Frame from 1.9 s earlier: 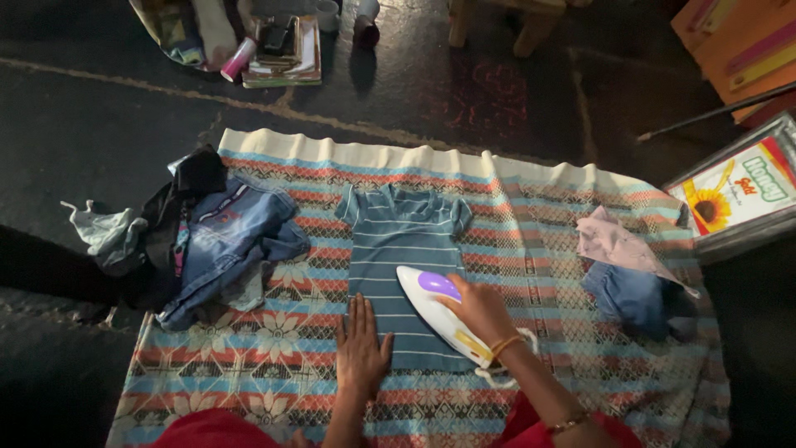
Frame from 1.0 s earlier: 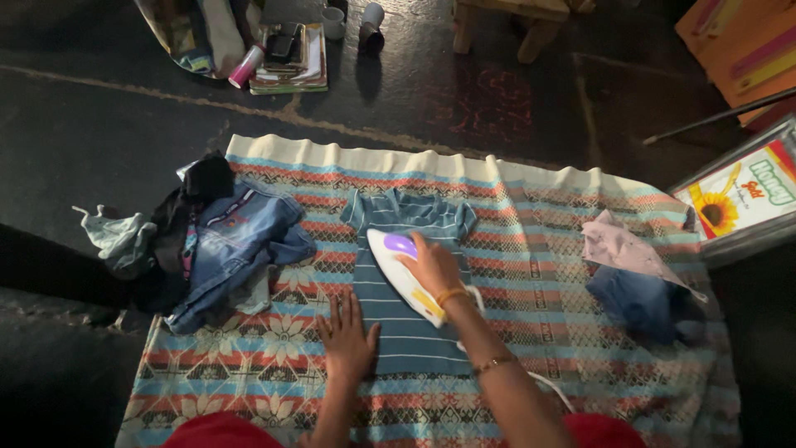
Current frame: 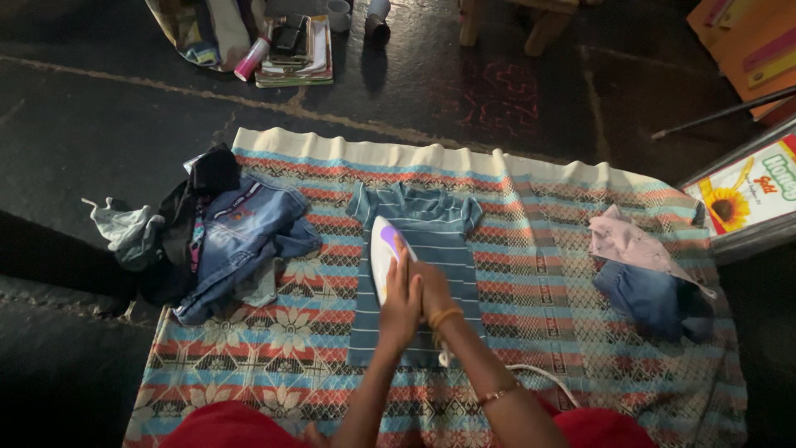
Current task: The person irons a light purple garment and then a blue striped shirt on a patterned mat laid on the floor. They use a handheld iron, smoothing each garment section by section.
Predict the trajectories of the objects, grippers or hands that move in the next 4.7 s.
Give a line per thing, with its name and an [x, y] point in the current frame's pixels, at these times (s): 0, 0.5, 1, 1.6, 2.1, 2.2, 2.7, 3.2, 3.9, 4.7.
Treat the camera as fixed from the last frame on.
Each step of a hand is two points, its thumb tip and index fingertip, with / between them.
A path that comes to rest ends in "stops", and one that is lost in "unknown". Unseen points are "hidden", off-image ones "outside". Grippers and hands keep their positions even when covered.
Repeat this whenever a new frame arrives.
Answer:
white and purple clothes iron: [394, 265] [383, 258] [379, 306] [388, 297] [408, 266] [409, 266] [426, 284] [444, 299] [473, 296] [477, 319]
left hand: [417, 278]/[401, 251] [398, 264]/[387, 239] [404, 326]/[388, 293] [411, 324]/[396, 294] [429, 275]/[418, 246] [432, 276]/[421, 247] [450, 304]/[438, 274] [470, 321]/[458, 289] [499, 319]/[492, 289] [513, 350]/[498, 311]
right hand: [397, 276]/[399, 242] [381, 265]/[388, 250] [380, 326]/[387, 324] [386, 310]/[393, 315] [408, 277]/[415, 268] [409, 275]/[418, 269] [430, 298]/[437, 303] [447, 309]/[452, 321] [479, 304]/[484, 320] [483, 334]/[491, 290]

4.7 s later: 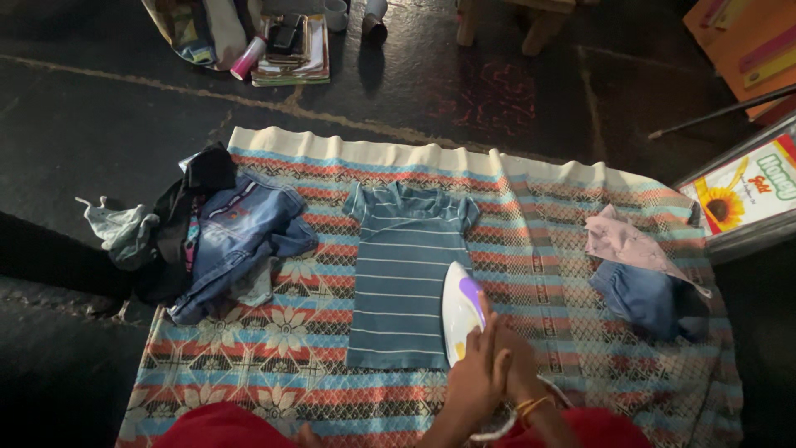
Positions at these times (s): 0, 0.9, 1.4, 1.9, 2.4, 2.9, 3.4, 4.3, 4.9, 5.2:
white and purple clothes iron: [473, 317] [428, 305] [400, 299] [385, 275] [369, 303] [370, 335] [452, 313] [460, 311] [455, 335] [439, 342]
left hand: [508, 349]/[493, 310] [465, 327]/[445, 292] [435, 320]/[414, 286] [415, 278]/[373, 257] [403, 308]/[366, 293] [411, 348]/[368, 332] [471, 325]/[456, 314] [344, 321]/[344, 327] [350, 345]/[347, 348] [344, 348]/[341, 345]
right hand: [479, 333]/[487, 288] [435, 318]/[436, 310] [409, 319]/[413, 307] [386, 283]/[385, 237] [382, 310]/[373, 273] [393, 360]/[368, 304] [473, 319]/[453, 284] [474, 314]/[467, 286] [455, 341]/[460, 319] [438, 350]/[448, 332]

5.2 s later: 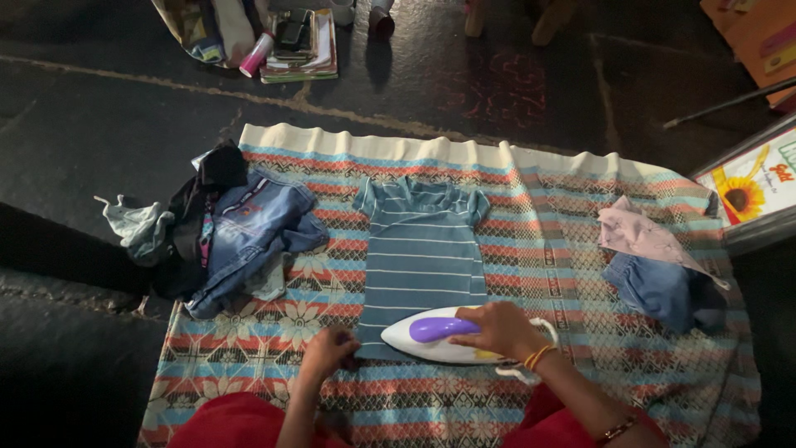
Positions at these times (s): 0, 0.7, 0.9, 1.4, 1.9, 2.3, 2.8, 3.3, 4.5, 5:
white and purple clothes iron: [450, 336] [414, 333] [404, 346] [450, 272] [474, 301] [487, 270] [498, 284] [507, 282] [497, 323] [539, 309]
left hand: [357, 343]/[354, 341] [335, 328]/[336, 322] [322, 305]/[320, 297] [395, 301]/[382, 276] [413, 316]/[393, 289] [412, 317]/[392, 288] [447, 345]/[447, 319] [487, 357]/[492, 347] [421, 327]/[420, 325] [381, 318]/[360, 305]
right hand: [450, 344]/[460, 327] [411, 341]/[427, 320] [405, 357]/[418, 342] [449, 262]/[466, 266] [476, 292]/[490, 284] [486, 259]/[502, 257] [500, 276]/[517, 268] [505, 271]/[523, 271] [502, 327]/[507, 314] [547, 305]/[557, 285]

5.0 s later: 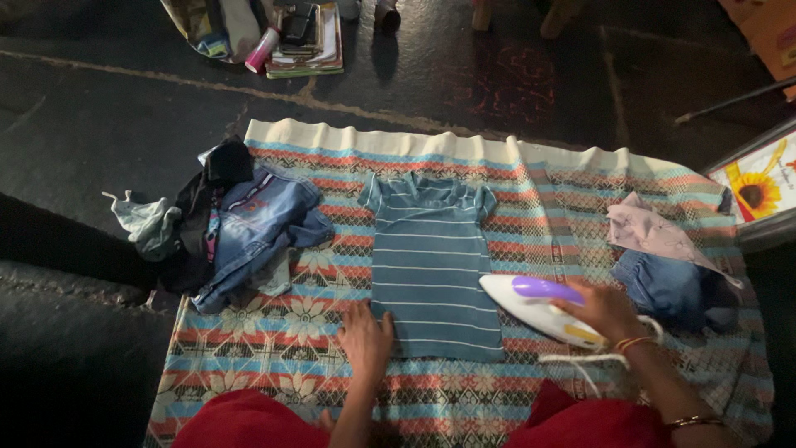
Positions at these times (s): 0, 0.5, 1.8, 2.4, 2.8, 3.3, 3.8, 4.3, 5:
white and purple clothes iron: [547, 307] [594, 293] [600, 299] [600, 299] [600, 299] [600, 299] [600, 299] [599, 299] [520, 291]
blue shirt with white stripes: [430, 264] [433, 264] [430, 265] [411, 245] [453, 124] [412, 254] [411, 262] stops
left hand: [387, 314]/[367, 302] [404, 319]/[390, 318] [415, 347]/[407, 343] [355, 268]/[350, 266] [389, 158]/[383, 147] [334, 290]/[321, 269] [357, 296]/[349, 252] [481, 327]/[479, 310] [476, 339]/[478, 323]
right hand: [555, 303]/[566, 282] [590, 279]/[601, 256] [460, 290]/[462, 284] [482, 261]/[484, 252] [557, 144]/[550, 142] [492, 302]/[490, 286] [547, 285]/[552, 276] [582, 285]/[612, 280] [502, 290]/[521, 271]

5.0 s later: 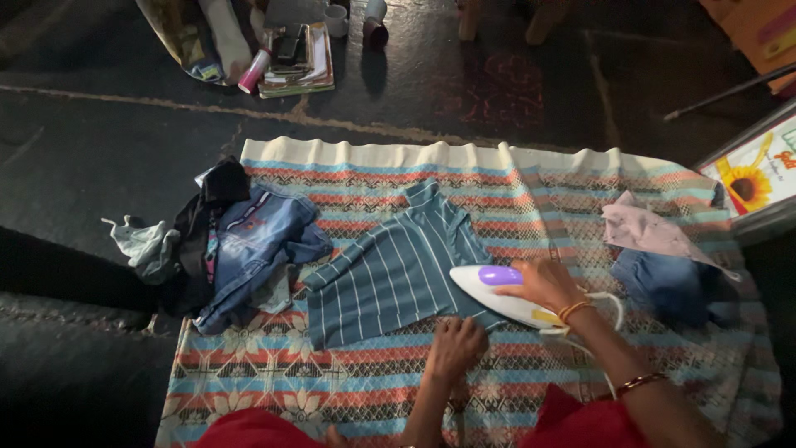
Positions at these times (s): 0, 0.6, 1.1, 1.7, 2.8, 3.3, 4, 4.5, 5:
white and purple clothes iron: [514, 295] [510, 298] [500, 309] [508, 313] [541, 311] [558, 295] [543, 302] [538, 304] [544, 300]
left hand: [475, 344]/[476, 329] [433, 333]/[434, 307] [415, 332]/[402, 305] [410, 340]/[410, 323] [464, 339]/[460, 320] [507, 343]/[497, 322] [474, 365]/[490, 333] [491, 353]/[490, 340] [484, 359]/[487, 342]
right hand: [497, 295]/[516, 275] [492, 304]/[508, 283] [486, 315]/[502, 294] [496, 323]/[508, 296] [524, 312]/[541, 291] [541, 285]/[563, 281] [526, 301]/[539, 275] [523, 306]/[537, 282] [525, 299]/[543, 279]

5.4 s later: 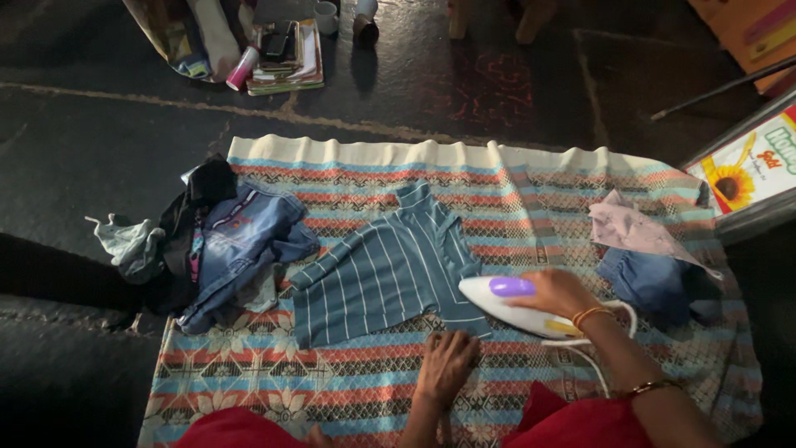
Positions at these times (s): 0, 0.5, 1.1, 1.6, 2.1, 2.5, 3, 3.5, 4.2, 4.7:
white and purple clothes iron: [524, 305] [508, 303] [496, 295] [494, 301] [483, 307] [476, 304] [486, 307] [470, 306] [450, 309] [426, 318]
left hand: [471, 358]/[474, 340] [473, 362]/[477, 346] [476, 357]/[482, 340] [314, 316]/[293, 324] [307, 313]/[296, 318] [332, 340]/[317, 307] [302, 340]/[298, 321] [309, 352]/[293, 324] [300, 348]/[297, 322] [299, 349]/[295, 324]
right hand: [508, 305]/[522, 286] [491, 308]/[507, 287] [482, 305]/[497, 285] [477, 304]/[499, 288] [465, 311]/[484, 291] [461, 308]/[482, 289] [473, 316]/[485, 290] [456, 317]/[468, 290] [436, 322]/[449, 295] [414, 334]/[433, 308]

